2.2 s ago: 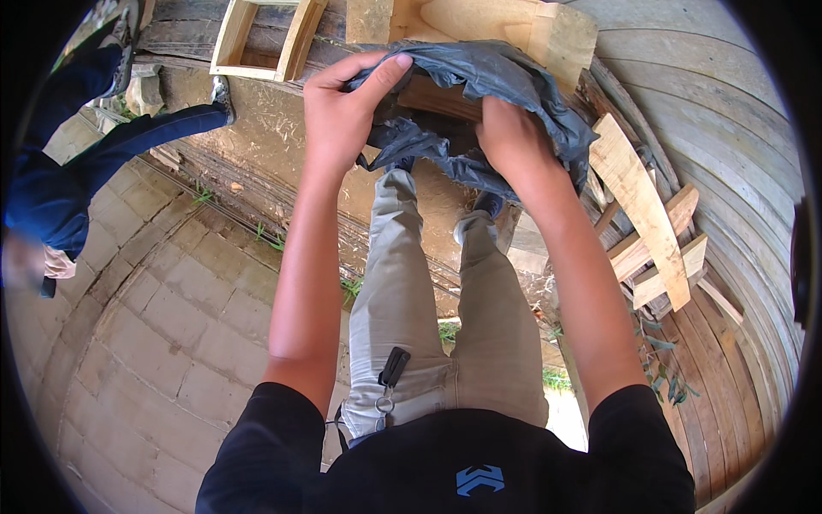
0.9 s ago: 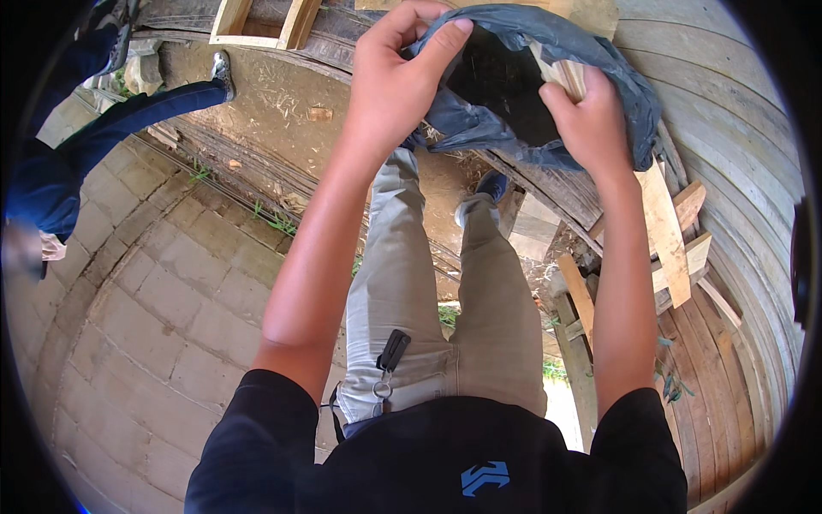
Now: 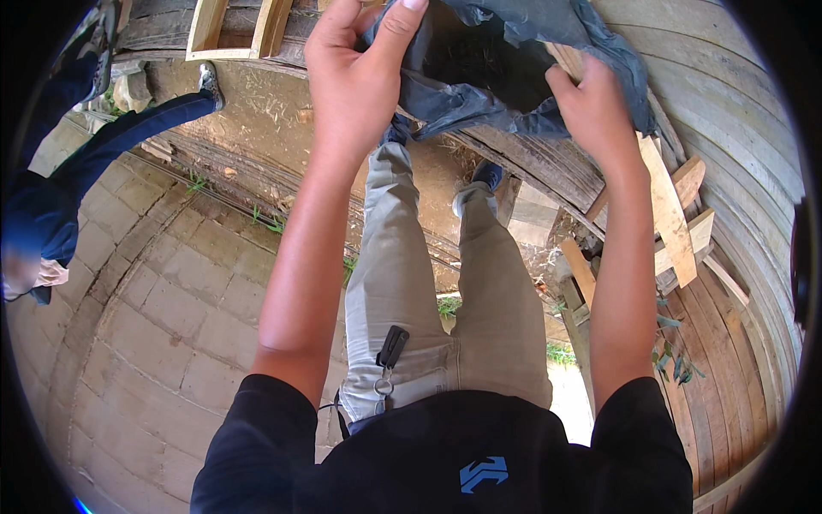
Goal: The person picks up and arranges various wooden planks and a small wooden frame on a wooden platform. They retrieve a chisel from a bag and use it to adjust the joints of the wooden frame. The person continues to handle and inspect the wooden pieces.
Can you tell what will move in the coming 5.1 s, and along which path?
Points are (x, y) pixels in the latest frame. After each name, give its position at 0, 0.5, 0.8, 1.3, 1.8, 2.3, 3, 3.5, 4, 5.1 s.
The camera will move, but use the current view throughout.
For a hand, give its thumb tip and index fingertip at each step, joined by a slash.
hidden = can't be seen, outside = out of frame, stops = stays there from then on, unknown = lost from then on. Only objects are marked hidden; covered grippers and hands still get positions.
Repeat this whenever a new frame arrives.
dark gray plastic bag: (514, 62) (519, 55) (513, 65) (514, 63) (487, 73) (479, 77) (449, 66) (428, 111) (379, 164) (359, 229)
left hand: outside outside outside (427, 14)/(426, 10) (387, 14)/(395, 10) (380, 61)/(366, 30) (419, 103)/(425, 78) (390, 139)/(391, 119) (378, 219)/(376, 197) (374, 295)/(355, 259)
right hand: (549, 67)/(556, 60) (561, 64)/(561, 43) (546, 78)/(550, 54) (451, 86)/(439, 55) (509, 85)/(517, 67) (516, 82)/(522, 62) (421, 102)/(421, 94) (424, 199)/(428, 175) (546, 286)/(551, 269) (584, 236)/(582, 225)

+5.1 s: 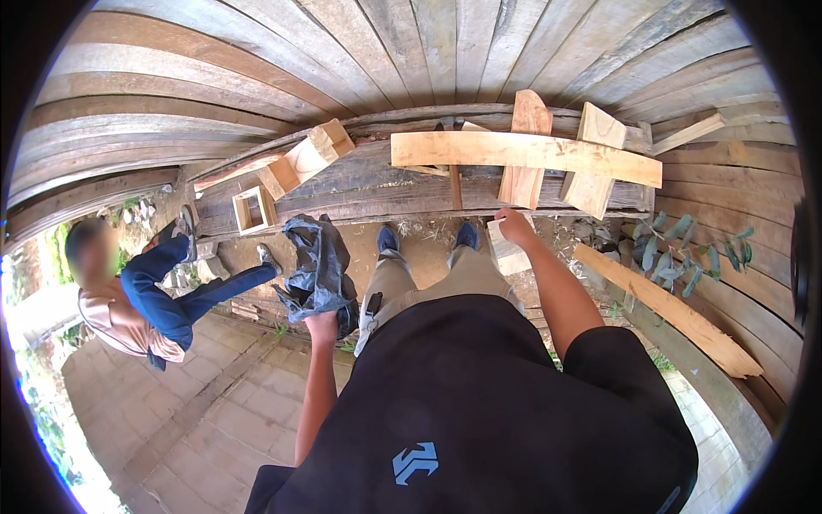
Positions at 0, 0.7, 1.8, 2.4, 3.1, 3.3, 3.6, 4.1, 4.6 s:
dark gray plastic bag: (317, 270) (318, 294) (314, 315) (315, 332) (318, 300) (315, 295) (310, 300) (308, 289) (315, 262)
long pale wooden plank: (530, 152) (530, 152) (504, 180) (505, 182) (491, 191) (489, 185) (496, 177) stops
left hand: (338, 302)/(324, 286) (339, 322)/(328, 310) (335, 338)/(321, 328) (336, 351)/(320, 343) (338, 327)/(330, 320) (336, 323)/(328, 315) (332, 326)/(319, 318) (328, 314)/(320, 307) (330, 292)/(323, 283)
right hand: (503, 223)/(498, 218) (496, 183)/(497, 158) (481, 197)/(465, 158) (505, 197)/(495, 153) (502, 208)/(493, 168) (501, 199)/(490, 162) (501, 190)/(493, 156) (494, 226)/(492, 216) (520, 235)/(514, 231)

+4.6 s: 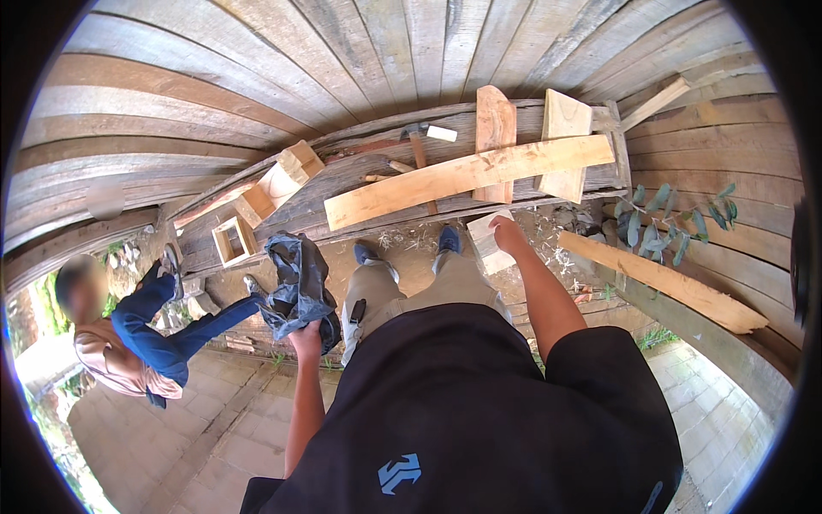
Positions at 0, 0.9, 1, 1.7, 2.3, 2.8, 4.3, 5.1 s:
dark gray plastic bag: (298, 287) (306, 273) (305, 276) (276, 302) (257, 285) (269, 237) (267, 226) (267, 226)
small square wooden frame: (235, 240) (235, 240) (235, 240) (235, 240) (235, 240) (235, 240) (252, 239) (269, 274)
left hand: (318, 314)/(310, 306) (324, 303)/(314, 295) (325, 302)/(316, 296) (334, 301)/(322, 298) (313, 291)/(308, 287) (310, 248)/(311, 240) (251, 246)/(240, 247) (263, 276)/(262, 273)
right hand: (498, 231)/(492, 228) (501, 233)/(503, 236) (509, 235)/(506, 230) (509, 221)/(501, 218) (493, 217)/(487, 214) (448, 279)/(440, 267) (421, 331)/(419, 320) (279, 274)/(292, 252)

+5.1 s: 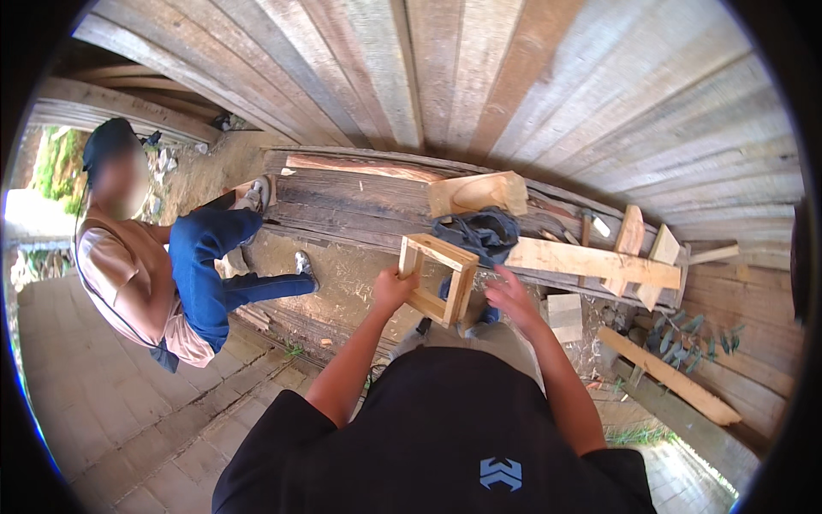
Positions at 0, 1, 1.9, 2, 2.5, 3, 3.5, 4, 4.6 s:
small square wooden frame: (437, 279) (552, 289) (565, 268) (567, 268) (575, 267) (575, 269) (580, 272) (585, 289) (577, 306)
left hand: (416, 276)/(407, 271) (522, 259)/(528, 266) (537, 280)/(537, 284) (538, 280)/(538, 284) (543, 281)/(545, 282) (545, 285)/(548, 281) (546, 293)/(560, 266) (538, 282)/(556, 268) (482, 235)/(502, 230)
right hand: (490, 289)/(493, 272) (537, 288)/(534, 274) (535, 298)/(565, 268) (535, 297)/(567, 267) (541, 296)/(576, 264) (545, 301)/(576, 267) (547, 303)/(582, 273) (589, 299)/(600, 262) (625, 306)/(585, 276)

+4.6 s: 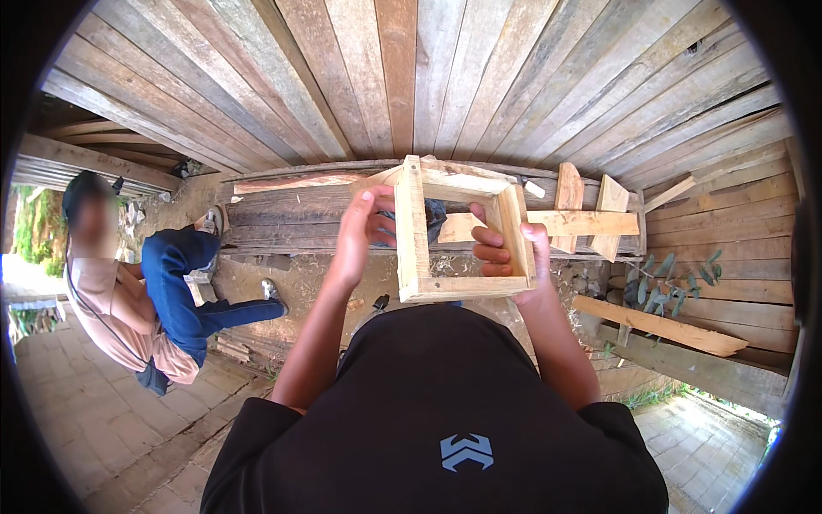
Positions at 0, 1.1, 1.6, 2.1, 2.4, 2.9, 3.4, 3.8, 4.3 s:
small square wooden frame: (465, 231) (448, 252) (448, 252) (441, 245) (436, 241) (429, 251) (421, 258) (400, 264) (396, 251)
left hand: (362, 190)/(391, 189) (455, 242)/(428, 192) (459, 240)/(430, 192) (447, 230)/(421, 190) (437, 223)/(416, 193) (428, 226)/(406, 199) (415, 234)/(394, 208) (393, 254)/(377, 227) (383, 241)/(370, 219)
right hand: (528, 225)/(479, 209) (488, 230)/(485, 220) (477, 230)/(478, 226) (466, 224)/(468, 218) (462, 225)/(462, 219) (452, 237)/(457, 234) (439, 239)/(443, 236) (509, 224)/(507, 220) (500, 213)/(503, 206)

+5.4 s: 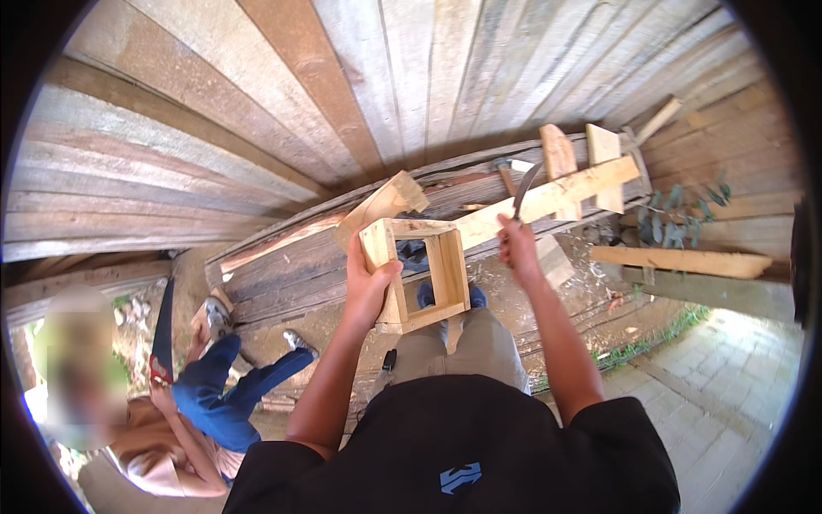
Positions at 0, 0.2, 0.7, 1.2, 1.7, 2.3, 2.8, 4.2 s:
small square wooden frame: (415, 272) (452, 276) (468, 340) (486, 365) (501, 365) (502, 374) (504, 385) (508, 374)
curved knife with wooden handle: (519, 208) (528, 248) (569, 293) (615, 300) (611, 353) (576, 362) (570, 371) (577, 355)
left hand: (398, 265)/(378, 227) (444, 266)/(430, 215) (422, 246)/(490, 247) (404, 291)/(490, 294) (458, 308)/(497, 286) (476, 334)/(495, 295) (491, 343)/(508, 305) (498, 328)/(514, 296)
right hand: (501, 217)/(506, 231) (490, 263)/(510, 264) (513, 316)/(540, 305) (591, 319)/(605, 317) (629, 342)/(635, 330) (612, 325)/(608, 325) (603, 324)/(607, 330) (611, 325)/(609, 326)

